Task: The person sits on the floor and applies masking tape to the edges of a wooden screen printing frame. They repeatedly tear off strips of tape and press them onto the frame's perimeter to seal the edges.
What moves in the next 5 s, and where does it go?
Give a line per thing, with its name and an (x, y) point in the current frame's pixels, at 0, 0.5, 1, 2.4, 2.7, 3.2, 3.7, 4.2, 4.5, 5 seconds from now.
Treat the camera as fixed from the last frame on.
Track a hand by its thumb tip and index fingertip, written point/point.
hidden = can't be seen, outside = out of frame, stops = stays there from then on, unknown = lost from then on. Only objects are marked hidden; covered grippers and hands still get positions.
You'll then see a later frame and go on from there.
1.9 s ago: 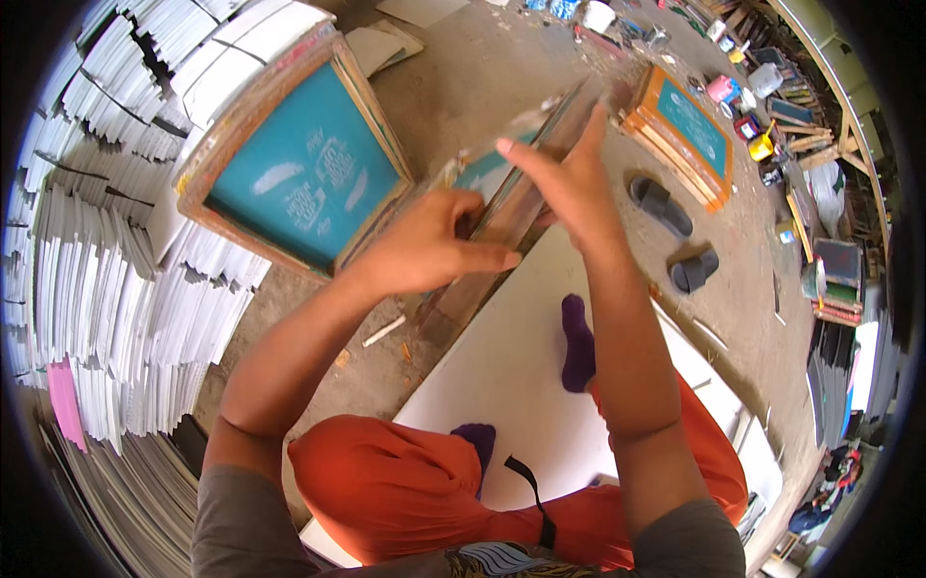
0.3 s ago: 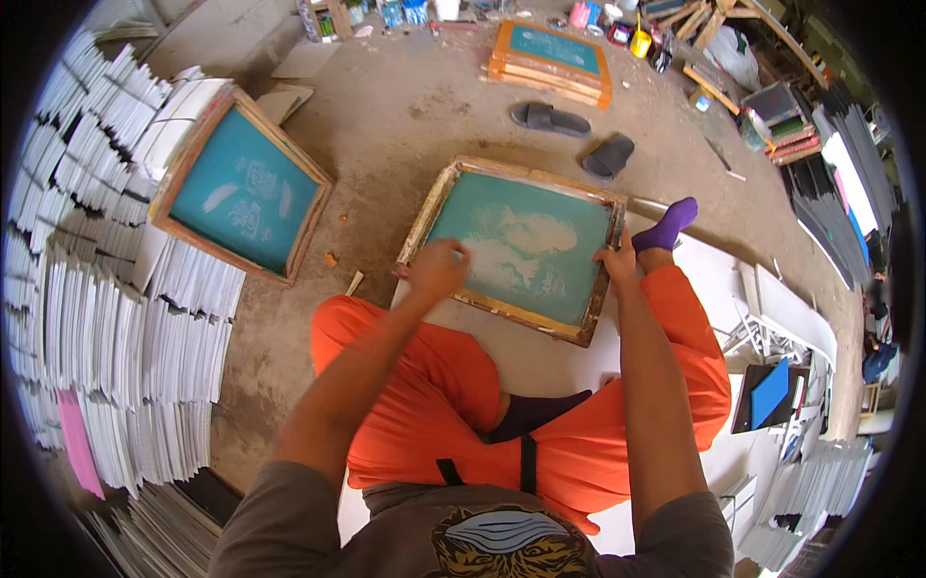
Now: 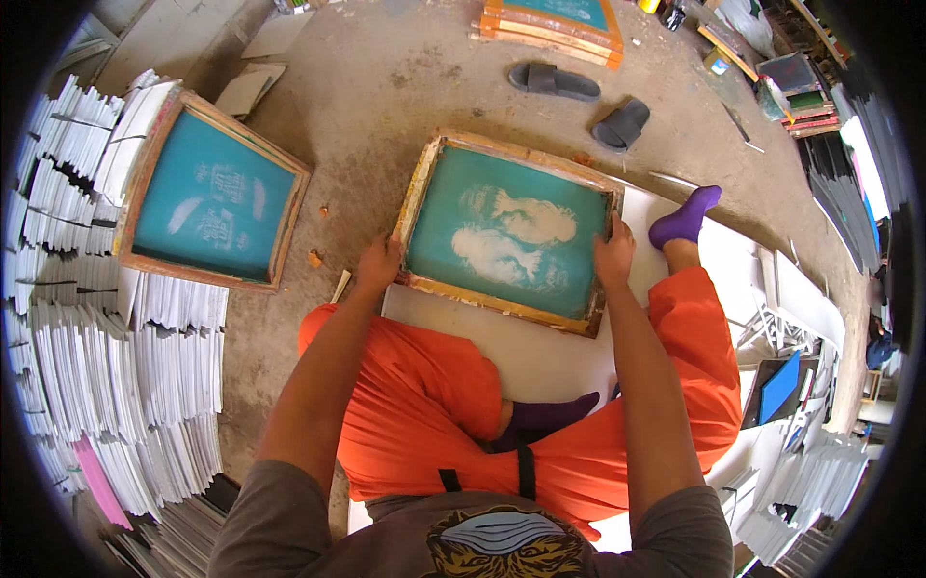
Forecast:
left hand: (395, 238)/(386, 238) (405, 238)/(390, 258) (418, 237)/(399, 226) (406, 239)/(408, 234) (407, 245)/(396, 262) (421, 274)/(399, 292) (433, 274)/(412, 302) (426, 214)/(403, 187) (425, 213)/(409, 192) (426, 261)/(402, 265)
right hand: (591, 236)/(609, 211) (398, 304)/(416, 293) (421, 304)/(435, 295) (401, 206)/(426, 186) (442, 324)/(441, 295) (462, 318)/(465, 303) (498, 320)/(486, 301) (537, 311)/(520, 295) (556, 288)/(572, 289) (564, 272)/(584, 249)

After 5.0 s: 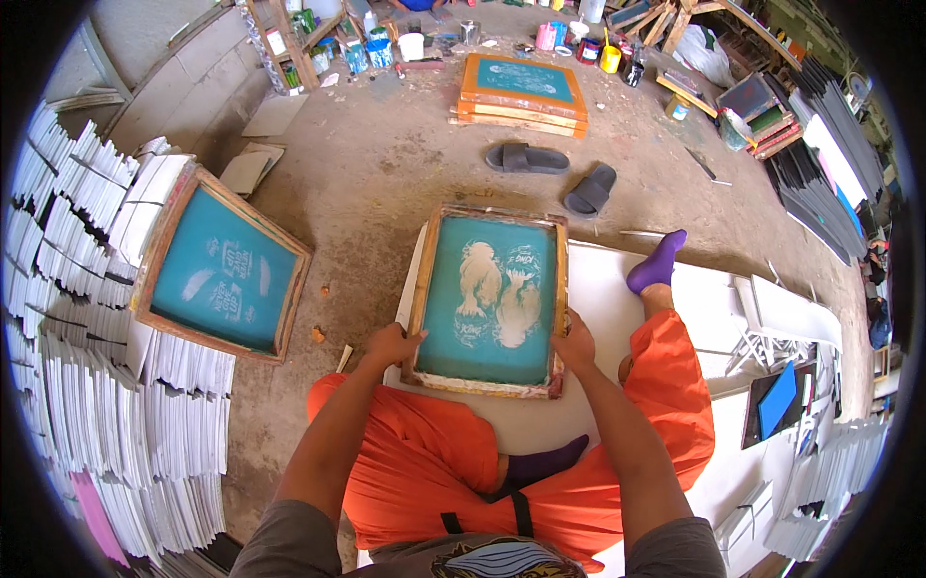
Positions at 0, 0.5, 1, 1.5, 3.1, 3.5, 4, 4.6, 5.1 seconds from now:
wooden screen frame with teal mesh and two white figures: (489, 299) (490, 301) (494, 296) (497, 295) (508, 295) stops
thin scrap of old tape: hidden hidden hidden hidden hidden hidden hidden (600, 374) (555, 347)
left hand: (425, 333)/(403, 338) (426, 335)/(404, 333) (426, 341)/(410, 331) (428, 340)/(410, 326) (481, 382)/(482, 357) (478, 391)/(481, 371) (478, 388)/(480, 370) (479, 389)/(480, 369) (533, 371)/(529, 347)
right hand: (552, 335)/(569, 312) (561, 340)/(570, 333) (586, 355)/(591, 346) (582, 340)/(594, 338) (550, 380)/(548, 372) (520, 375)/(518, 374) (562, 379)/(561, 377) (622, 370)/(624, 368) (558, 350)/(561, 355)

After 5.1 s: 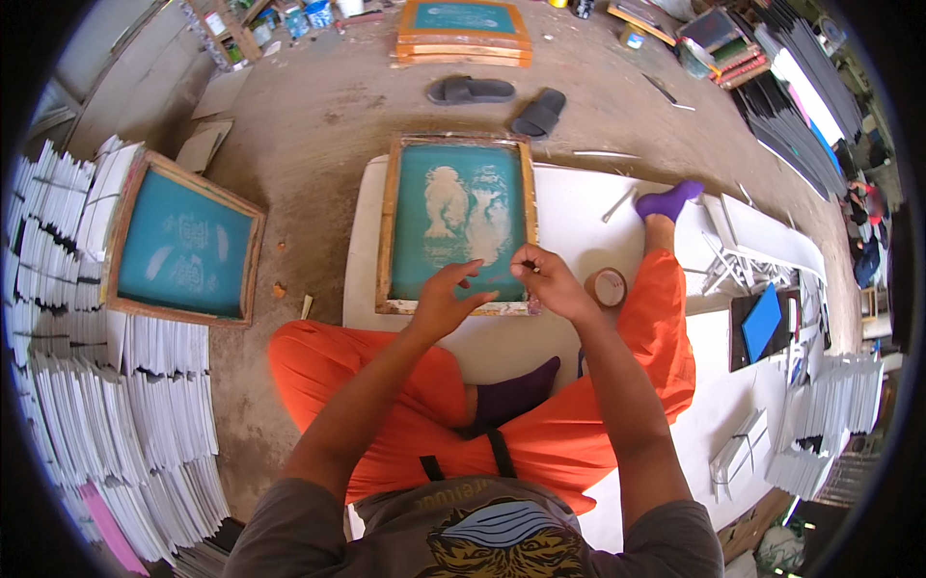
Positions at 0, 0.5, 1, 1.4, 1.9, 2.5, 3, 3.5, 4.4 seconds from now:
wooden screen frame with teal mesh and two white figures: (459, 223) (459, 223) (459, 223) (459, 223) (454, 221) (456, 220) (457, 218) (458, 216) (462, 245)
thin scrap of old tape: (509, 264) (364, 268) hidden hidden hidden hidden hidden hidden hidden
left hand: (490, 293)/(483, 268) (342, 272)/(339, 270) (289, 279)/(285, 270) (276, 316)/(278, 324) (416, 311)/(408, 278) (463, 319)/(459, 305) (459, 318)/(456, 302) (444, 310)/(427, 286) (440, 333)/(434, 318)
right hand: (512, 268)/(516, 272) (391, 268)/(390, 265) (464, 272)/(472, 266) (463, 313)/(466, 294) (480, 308)/(477, 289) (495, 306)/(491, 303) (493, 304)/(489, 301) (503, 297)/(500, 284) (510, 318)/(506, 315)

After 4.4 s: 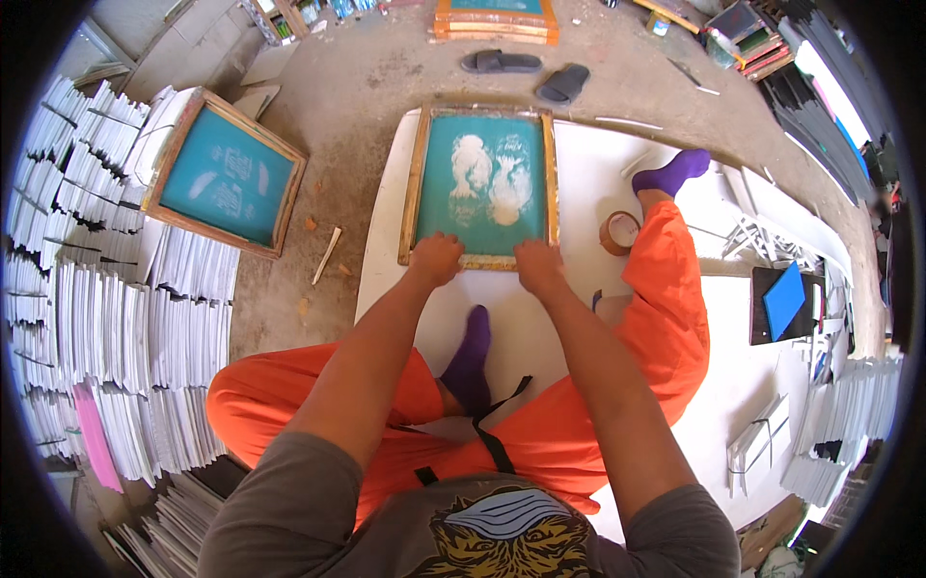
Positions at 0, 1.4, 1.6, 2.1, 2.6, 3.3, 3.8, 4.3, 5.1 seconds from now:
roll of brown tape: (621, 233) (569, 226) (561, 226) (529, 235) (519, 264) (537, 261) (534, 251) (545, 257) (572, 300)
left hand: (458, 272)/(453, 258) (556, 246)/(547, 209) (553, 247)/(544, 213) (521, 244)/(514, 235) (501, 238)/(496, 237) (457, 231)/(453, 236) (458, 248)/(452, 248) (451, 230)/(444, 234) (411, 260)/(413, 265)
right hand: (527, 262)/(523, 260) (576, 252)/(580, 246) (565, 251)/(568, 246) (539, 264)/(540, 255) (516, 285)/(525, 248) (531, 276)/(538, 243) (527, 272)/(531, 234) (533, 285)/(538, 239) (562, 305)/(559, 284)

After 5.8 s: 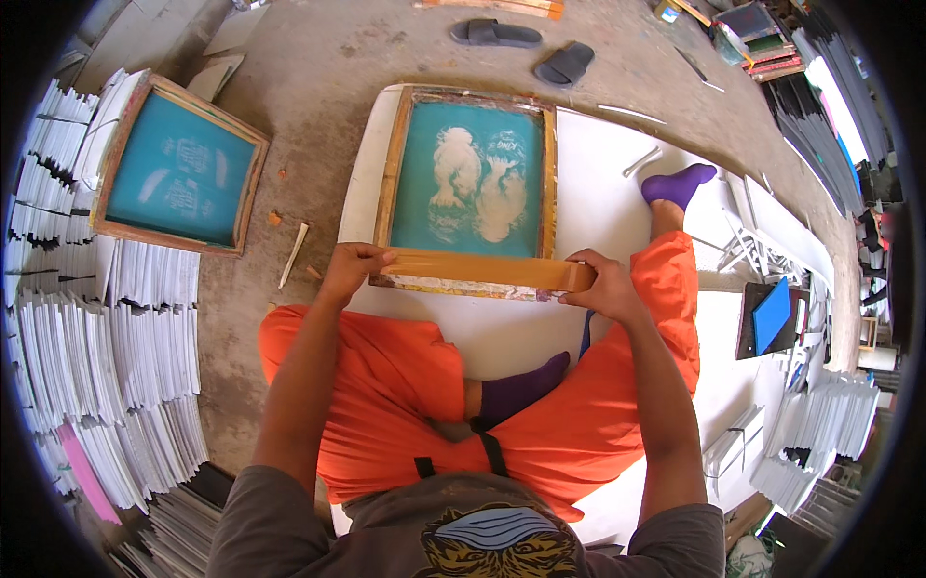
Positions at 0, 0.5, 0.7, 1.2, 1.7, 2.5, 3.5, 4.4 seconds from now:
roll of brown tape: (577, 277) (583, 307) (591, 297) (581, 293) (581, 293) (580, 294) (575, 290) (572, 283)
left hand: (392, 254)/(391, 257) (382, 270)/(381, 273) (381, 271)/(379, 273) (383, 267)/(377, 265) (387, 268)/(379, 272) (388, 268)/(377, 270) (389, 266)/(377, 265) (390, 265)/(379, 262)
right hand: (561, 300)/(571, 267) (569, 316)/(574, 286) (571, 309)/(578, 284) (563, 284)/(570, 282) (564, 286)/(575, 284) (561, 286)/(579, 289) (551, 286)/(580, 271) (544, 275)/(575, 244)

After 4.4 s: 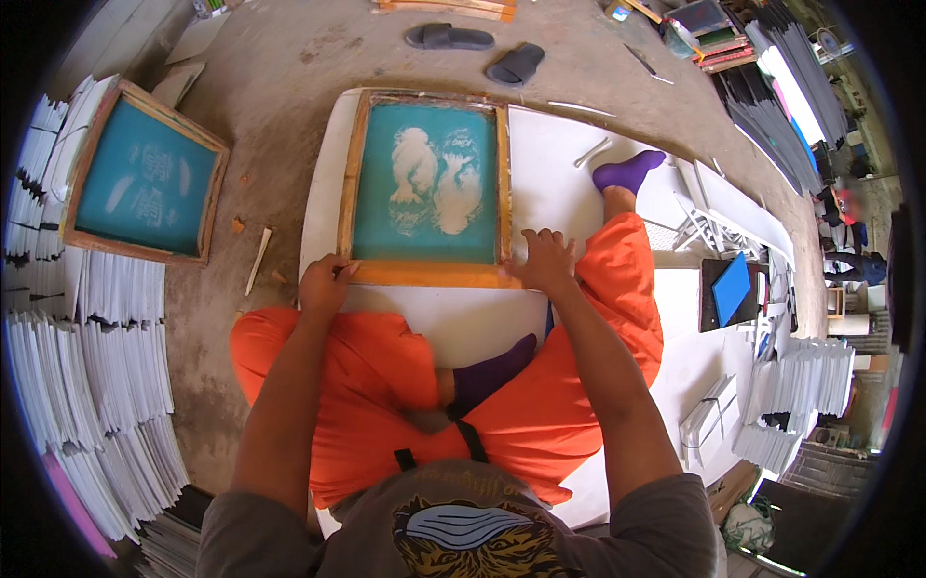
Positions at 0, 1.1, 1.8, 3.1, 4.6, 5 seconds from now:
roll of brown tape: (531, 272) (535, 292) (539, 275) stops
blue utility knife: (550, 318) (549, 344) (549, 338) (550, 301) (518, 294) (513, 283)
right hand: (504, 265)/(531, 234) (543, 319)/(555, 321) (551, 291)/(555, 252) (537, 317)/(540, 318) (515, 310)/(522, 292) (510, 297)/(516, 273)

